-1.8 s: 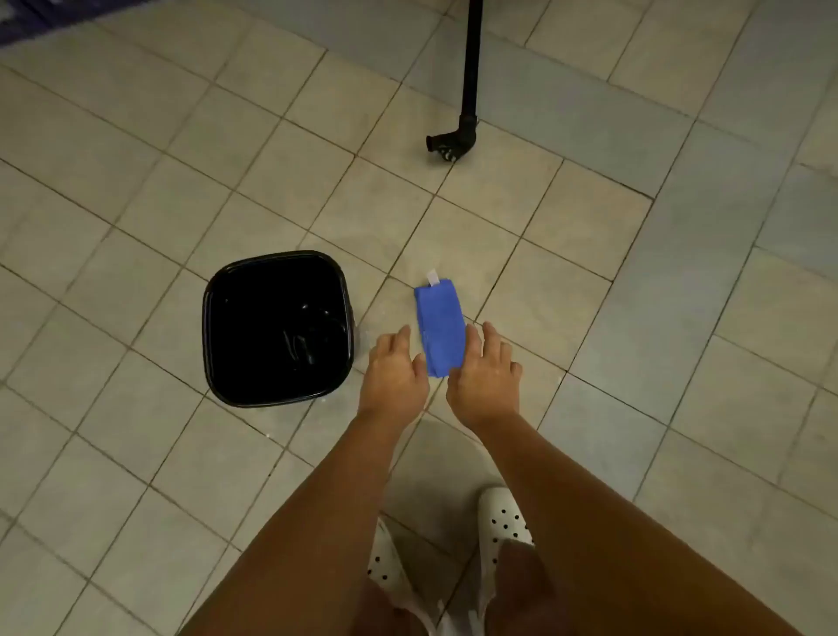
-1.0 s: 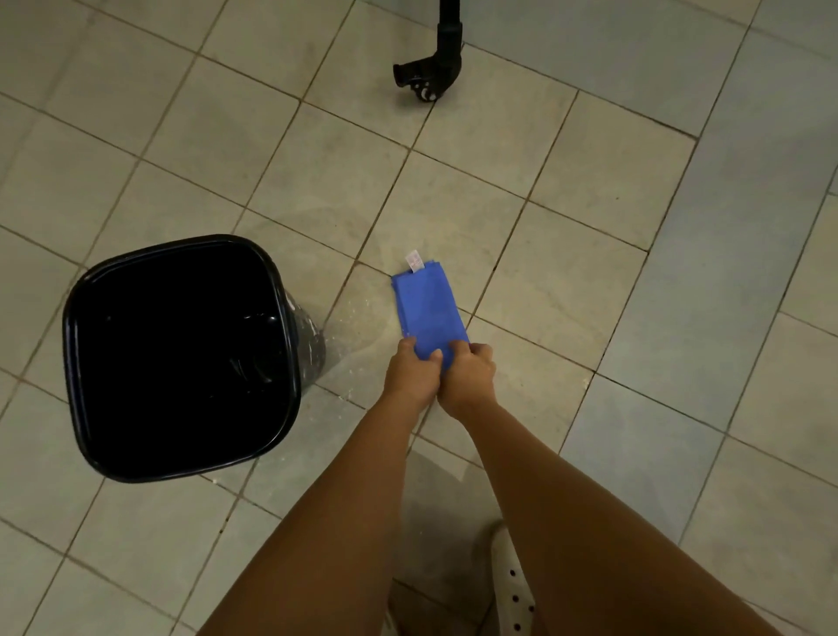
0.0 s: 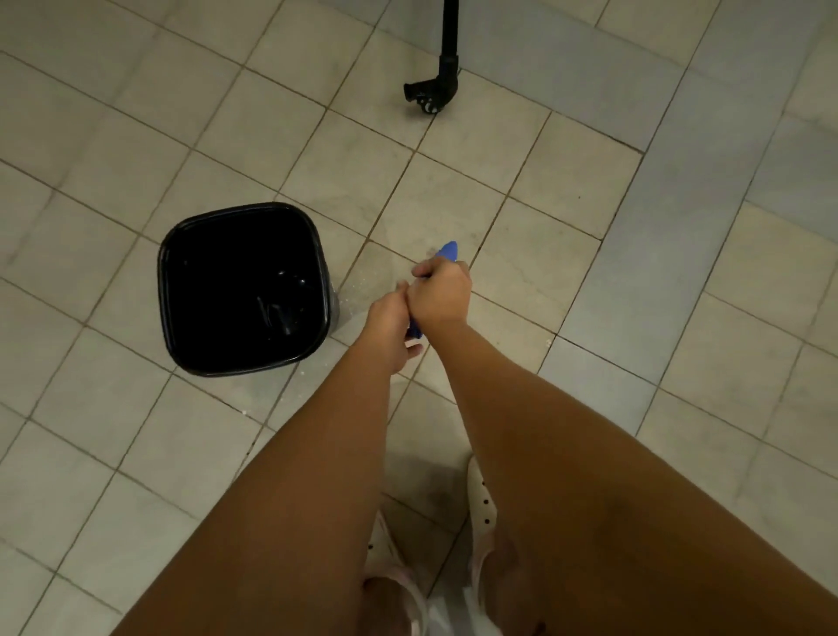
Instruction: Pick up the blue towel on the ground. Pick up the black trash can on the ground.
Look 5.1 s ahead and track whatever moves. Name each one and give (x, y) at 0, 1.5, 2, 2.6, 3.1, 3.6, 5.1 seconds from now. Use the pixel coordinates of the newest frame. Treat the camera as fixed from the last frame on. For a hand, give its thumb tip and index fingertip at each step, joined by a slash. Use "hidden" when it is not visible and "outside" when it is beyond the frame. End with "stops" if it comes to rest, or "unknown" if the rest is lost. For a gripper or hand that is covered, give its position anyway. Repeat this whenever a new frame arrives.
blue towel: (437, 269) (160, 382) (271, 262) (331, 232) (365, 233) (368, 264) (392, 300)
black trash can: (245, 288) (245, 288) (245, 288) (245, 288) (245, 288) (243, 286) (315, 319)
left hand: (406, 283)/(429, 301) (211, 383)/(168, 294) (224, 297)/(305, 264) (290, 298)/(298, 299) (338, 295)/(307, 291) (340, 293)/(316, 295) (203, 299)/(243, 309)
right hand: (421, 279)/(417, 270) (194, 380)/(227, 298) (196, 276)/(276, 220) (327, 235)/(321, 235) (357, 234)/(359, 228) (365, 263)/(372, 235) (401, 321)/(399, 271)

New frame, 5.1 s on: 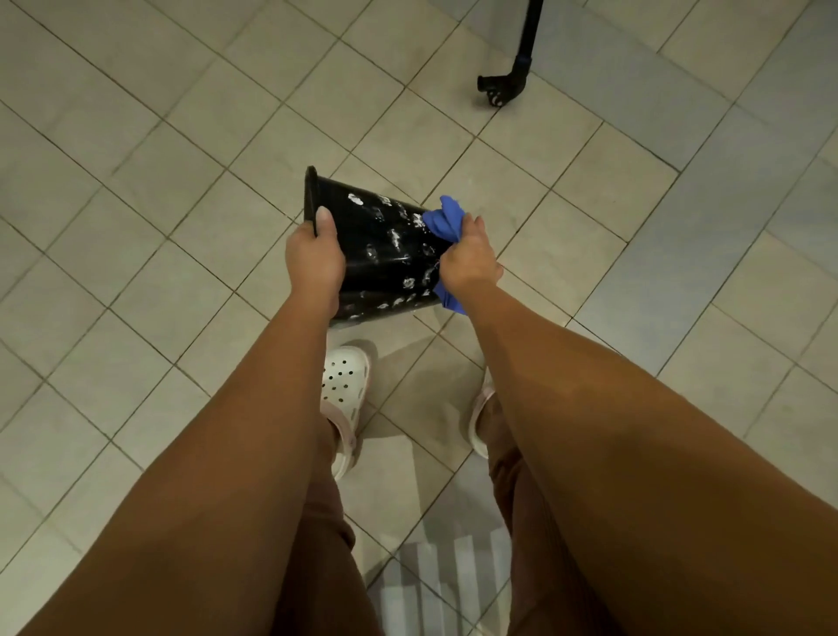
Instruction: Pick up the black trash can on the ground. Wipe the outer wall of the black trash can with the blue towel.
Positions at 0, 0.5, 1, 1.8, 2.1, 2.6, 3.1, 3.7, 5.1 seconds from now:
black trash can: (380, 252) (388, 246) (386, 252) (385, 243) (386, 242) (381, 242) (376, 241) (385, 232) (387, 233)
left hand: (317, 206)/(338, 224) (323, 200)/(343, 230) (330, 203)/(348, 229) (321, 193)/(340, 219) (325, 196)/(345, 222) (318, 195)/(342, 214) (310, 195)/(336, 210) (323, 193)/(345, 207) (322, 191)/(346, 208)
right hand: (453, 260)/(457, 222) (456, 267)/(457, 227) (451, 264)/(455, 216) (460, 263)/(466, 217) (448, 260)/(454, 212) (443, 263)/(456, 209) (438, 261)/(452, 204) (438, 267)/(462, 215) (431, 272)/(454, 210)

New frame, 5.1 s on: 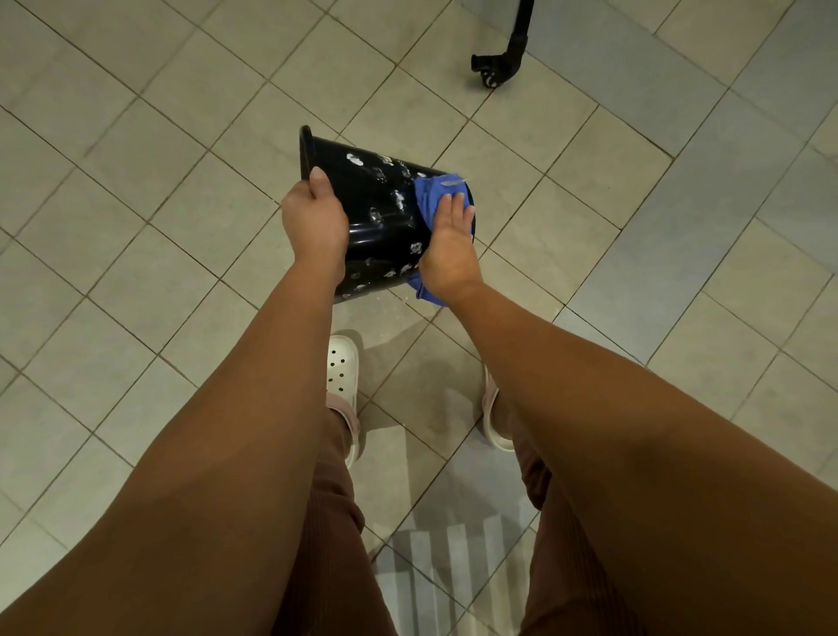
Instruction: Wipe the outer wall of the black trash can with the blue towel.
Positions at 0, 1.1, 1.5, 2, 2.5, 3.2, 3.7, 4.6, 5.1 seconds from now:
blue towel: (437, 226) (435, 238) (420, 228) (397, 223) (376, 221) (392, 224) (391, 220) (367, 226) (403, 237)
right hand: (426, 258)/(449, 194) (423, 269)/(448, 209) (418, 256)/(429, 197) (407, 252)/(399, 193) (388, 260)/(366, 192) (397, 261)/(395, 186) (402, 254)/(389, 185) (378, 263)/(359, 203) (399, 279)/(405, 201)

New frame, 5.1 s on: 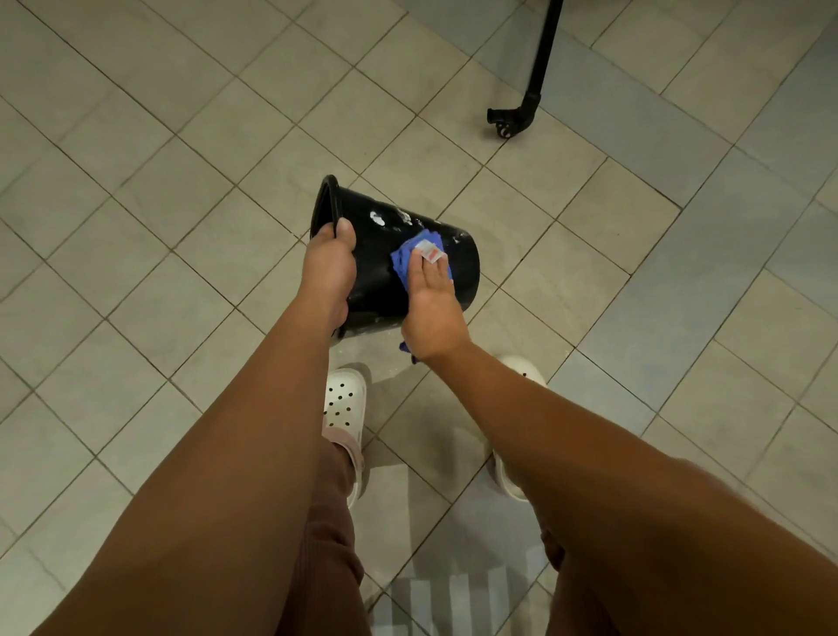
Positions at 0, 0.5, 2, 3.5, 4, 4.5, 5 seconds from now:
blue towel: (418, 278) (423, 276) (430, 277) (438, 264) (443, 267) (448, 266) (419, 262)
left hand: (343, 218)/(352, 221) (323, 220)/(342, 230) (317, 210)/(342, 219) (333, 209)/(358, 220) (347, 213)/(372, 225) (344, 204)/(369, 215) (322, 203)/(346, 224)
right hand: (412, 318)/(422, 244) (415, 318)/(416, 245) (423, 308)/(432, 246) (440, 286)/(440, 227) (449, 284)/(444, 233) (454, 281)/(447, 245) (423, 291)/(420, 226)

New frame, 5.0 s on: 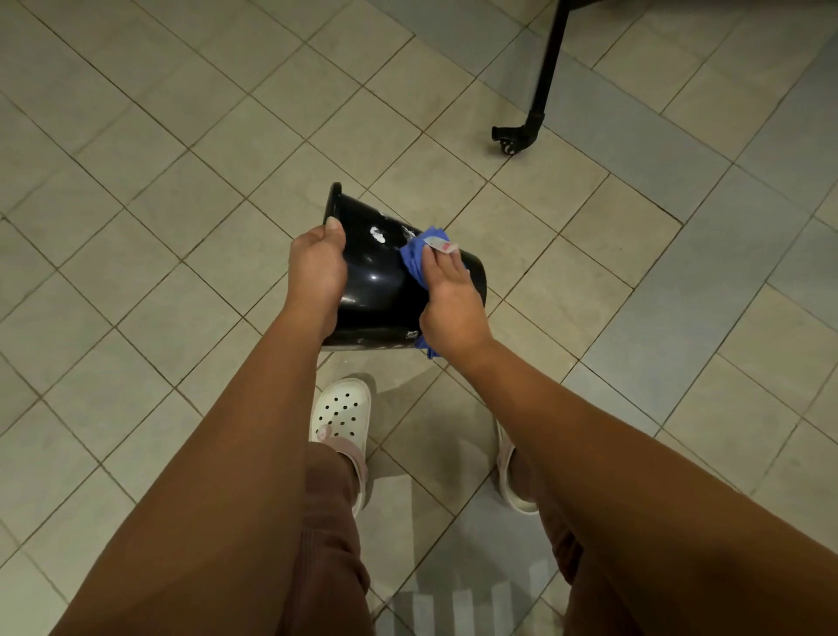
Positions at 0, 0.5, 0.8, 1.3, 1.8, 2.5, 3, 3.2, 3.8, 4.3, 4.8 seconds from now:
blue towel: (427, 275) (420, 283) (444, 278) (444, 274) (447, 275) (427, 278) (421, 262) (400, 269) (412, 257) (413, 270) (406, 275)
black trash can: (394, 275) (391, 276) (397, 277) (401, 278) (398, 276) (395, 276) (402, 276) (408, 273) (417, 276) (390, 295) (414, 294)
left hand: (335, 218)/(358, 239) (333, 216)/(357, 236) (347, 218)/(370, 235) (355, 216)/(369, 244) (351, 218)/(373, 239) (346, 218)/(369, 233) (352, 219)/(376, 236) (342, 221)/(367, 239) (353, 221)/(379, 240) (394, 260)/(408, 255) (347, 207)/(397, 245)
right hand: (431, 304)/(428, 241) (414, 306)/(427, 244) (442, 293)/(449, 241) (441, 288)/(446, 239) (449, 291)/(450, 246) (424, 309)/(435, 242) (419, 296)/(420, 222) (397, 308)/(379, 236) (407, 291)/(397, 216) (421, 293)/(418, 233) (403, 313)/(389, 257)

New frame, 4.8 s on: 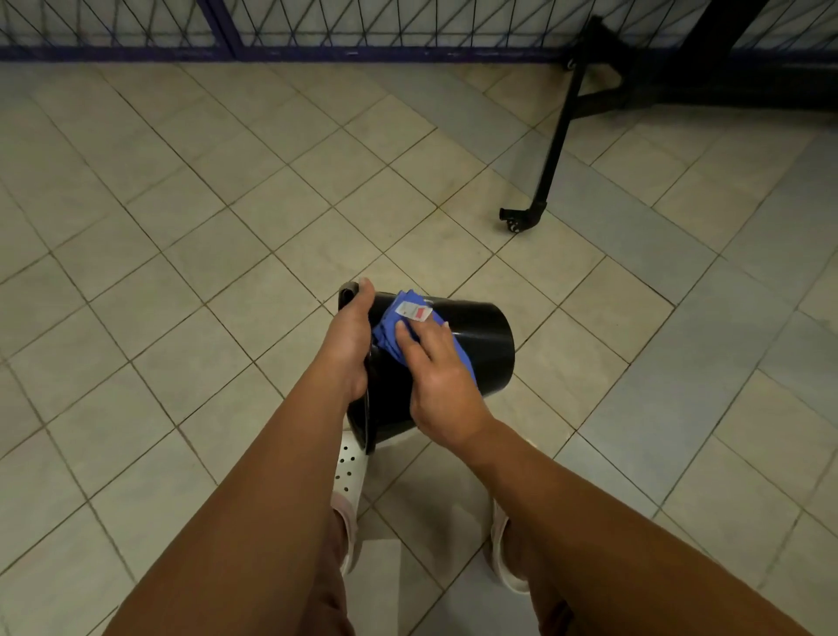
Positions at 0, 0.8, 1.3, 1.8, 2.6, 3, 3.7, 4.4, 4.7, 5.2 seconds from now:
blue towel: (416, 338) (412, 338) (415, 359) (421, 334) (488, 328) (408, 350) (399, 332) (406, 329) (407, 320) (406, 322)
black trash can: (422, 357) (420, 360) (417, 352) (416, 353) (418, 346) (424, 345) (417, 330) (427, 317) (428, 313) (430, 308)
left hand: (370, 276)/(410, 311) (361, 285)/(404, 305) (337, 280)/(380, 306) (358, 274)/(400, 295) (355, 269)/(380, 291) (338, 276)/(380, 298) (322, 263)/(390, 288) (346, 271)/(399, 291) (359, 276)/(405, 288) (346, 270)/(406, 292)
right hand: (410, 373)/(402, 322) (414, 352)/(393, 297) (401, 386)/(374, 343) (411, 360)/(394, 306) (493, 341)/(499, 294) (398, 366)/(378, 336) (407, 366)/(382, 330) (404, 361)/(379, 314) (404, 339)/(385, 292) (394, 342)/(380, 299)

